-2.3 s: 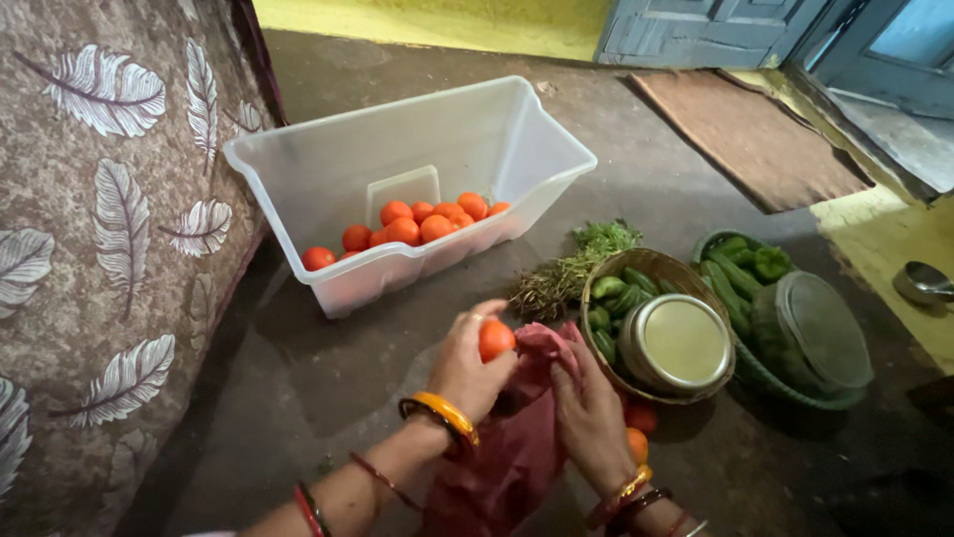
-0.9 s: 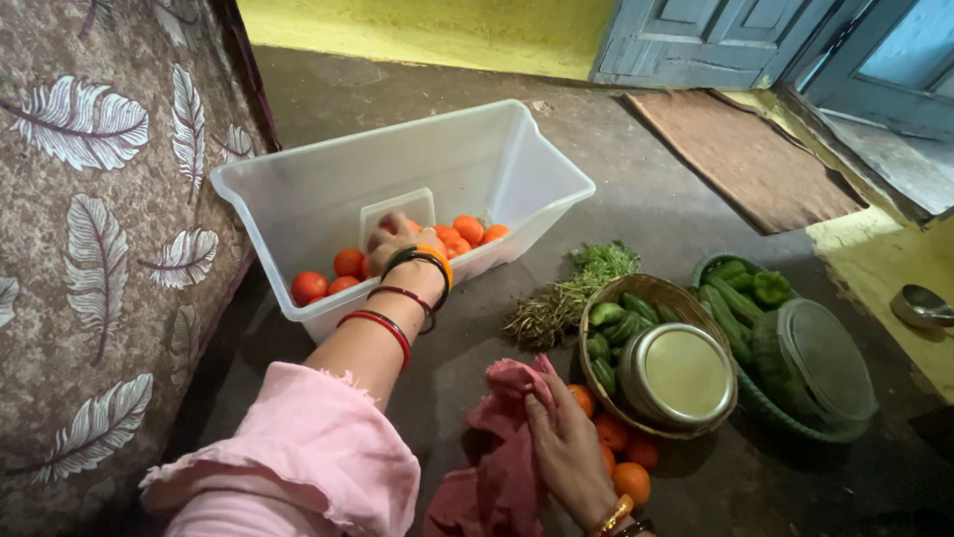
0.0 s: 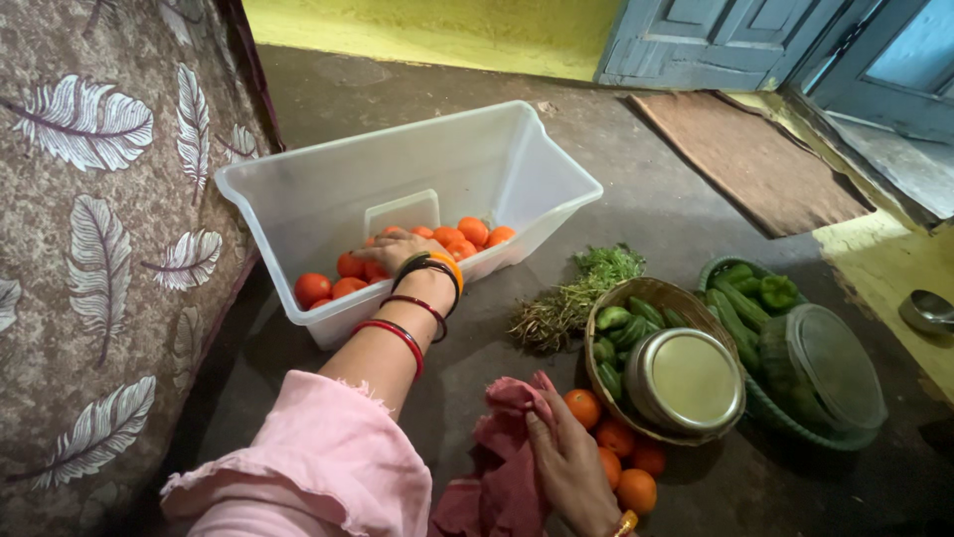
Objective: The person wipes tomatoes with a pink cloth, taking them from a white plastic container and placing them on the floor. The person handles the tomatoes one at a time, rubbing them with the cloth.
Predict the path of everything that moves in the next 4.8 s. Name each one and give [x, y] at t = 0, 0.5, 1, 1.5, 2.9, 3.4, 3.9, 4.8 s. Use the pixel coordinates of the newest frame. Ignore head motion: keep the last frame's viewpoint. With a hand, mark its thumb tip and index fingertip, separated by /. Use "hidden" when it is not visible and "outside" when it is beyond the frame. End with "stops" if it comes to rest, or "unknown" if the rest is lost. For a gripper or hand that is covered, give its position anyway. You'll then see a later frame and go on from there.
pink cloth: [501, 462] [517, 473] [594, 505] [624, 491] [543, 495] [549, 504] [536, 467] [581, 515]
orange-red tomato: [581, 407] [581, 407] [597, 415] [604, 425] [530, 481] [532, 477] [545, 472] [568, 464]
left hand: [435, 253]/[434, 242] [483, 290]/[493, 276] [576, 410]/[584, 397] [600, 446]/[596, 395] [534, 497]/[534, 439] [555, 492]/[532, 444] [531, 483]/[522, 418] [541, 486]/[521, 391]
right hand: [531, 417]/[538, 381] [569, 430]/[590, 414] [652, 468]/[652, 466] [668, 466]/[653, 440] [558, 446]/[540, 410] [580, 428]/[533, 420] [527, 493]/[527, 454] [596, 451]/[567, 415]

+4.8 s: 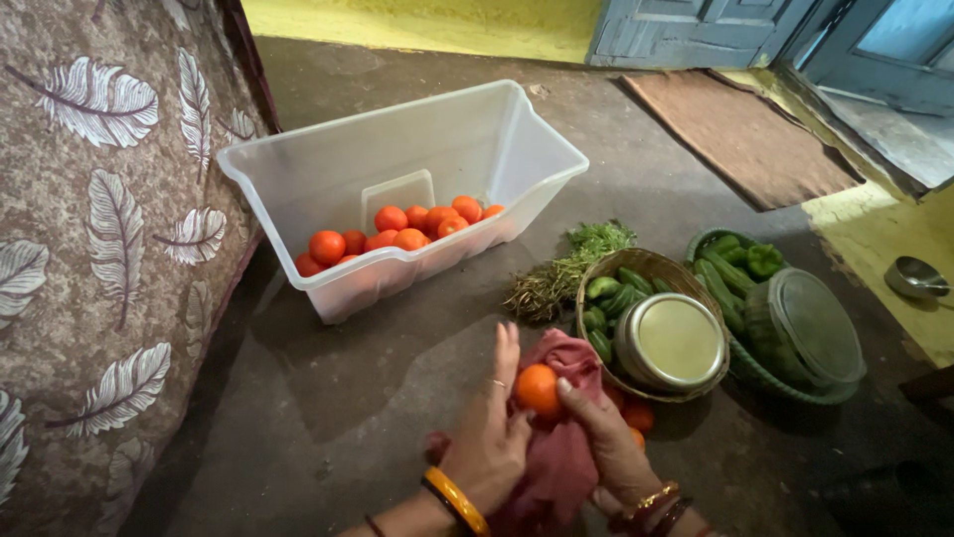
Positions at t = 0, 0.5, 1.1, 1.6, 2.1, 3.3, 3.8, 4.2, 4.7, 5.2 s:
pink cloth: [555, 440] [546, 441] [539, 438] [529, 416] [548, 452] [507, 398] [528, 451] [509, 400] [527, 426] [511, 445]
orange-red tomato: [540, 389] [558, 384] [521, 369] [521, 393] [526, 409] hidden [509, 407] [507, 397] [505, 384] [504, 388]
left hand: [519, 416]/[500, 332] [469, 353]/[496, 363] [499, 375]/[515, 349] [520, 395]/[529, 372] [499, 391]/[528, 380] [494, 357]/[524, 361] [494, 364]/[513, 365] [487, 341]/[526, 367] [474, 356]/[515, 364] [495, 361]/[506, 377]
right hand: [567, 382]/[544, 357] [587, 374]/[564, 354] [555, 388]/[548, 370] [527, 377]/[529, 342] [581, 338]/[569, 325] [504, 420]/[505, 373] [543, 368]/[515, 362] [501, 412]/[504, 370] [517, 375]/[518, 341] [513, 416]/[521, 377]

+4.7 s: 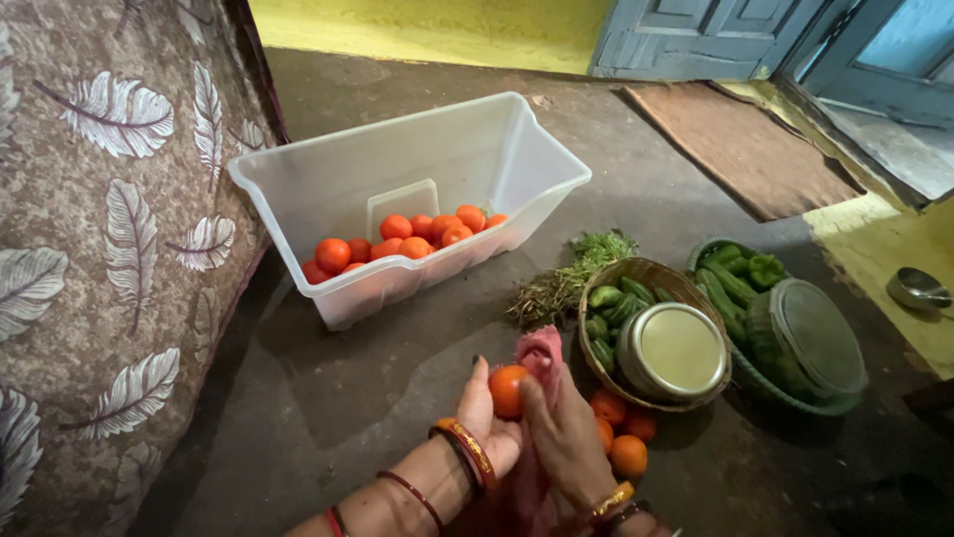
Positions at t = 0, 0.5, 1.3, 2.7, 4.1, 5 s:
pink cloth: [534, 433] [517, 451] [511, 417] [602, 494] [560, 454] [556, 455]
orange-red tomato: [510, 391] [509, 394] hidden [366, 241] stops
red tomato: [607, 406] [607, 406] [607, 406] [613, 422] [545, 404] [541, 410]
left hand: [480, 362]/[520, 371] [501, 367]/[512, 383] [428, 207]/[413, 198] [611, 445]/[606, 418] [534, 399]/[543, 388] [527, 399]/[545, 387]
right hand: [523, 382]/[525, 348] [519, 422]/[527, 383] [512, 379]/[521, 356] [641, 461]/[656, 425] [574, 372]/[544, 359] [564, 376]/[545, 356]

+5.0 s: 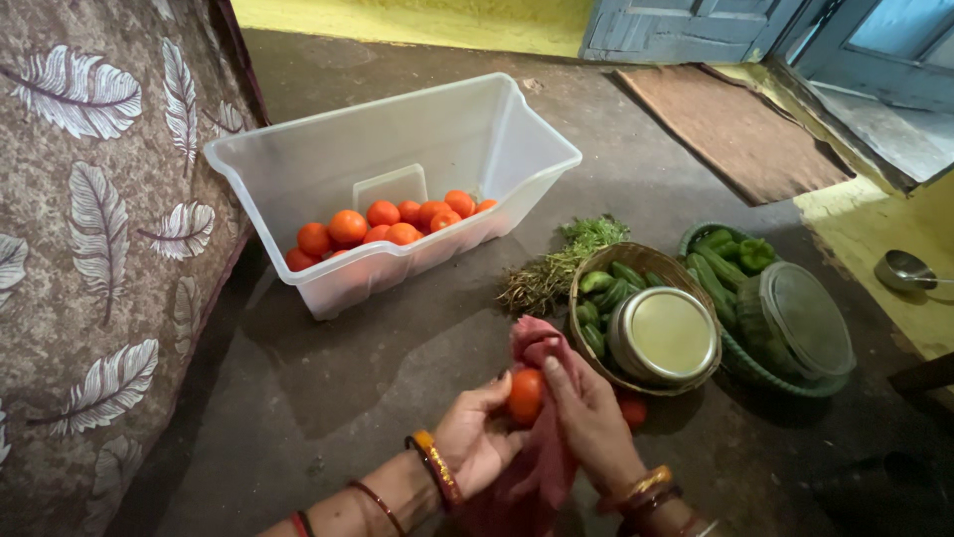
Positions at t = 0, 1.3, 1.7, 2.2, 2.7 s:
pink cloth: [540, 440] [533, 433] [524, 426] [536, 435] [525, 420]
left hand: [511, 384]/[530, 372] [500, 384]/[513, 371] [512, 388]/[517, 365] [512, 394]/[510, 368] [501, 372]/[508, 356]
right hand: [548, 361]/[529, 341] [538, 374]/[530, 337] [531, 389]/[512, 356] [548, 352]/[514, 343] [532, 386]/[524, 354]

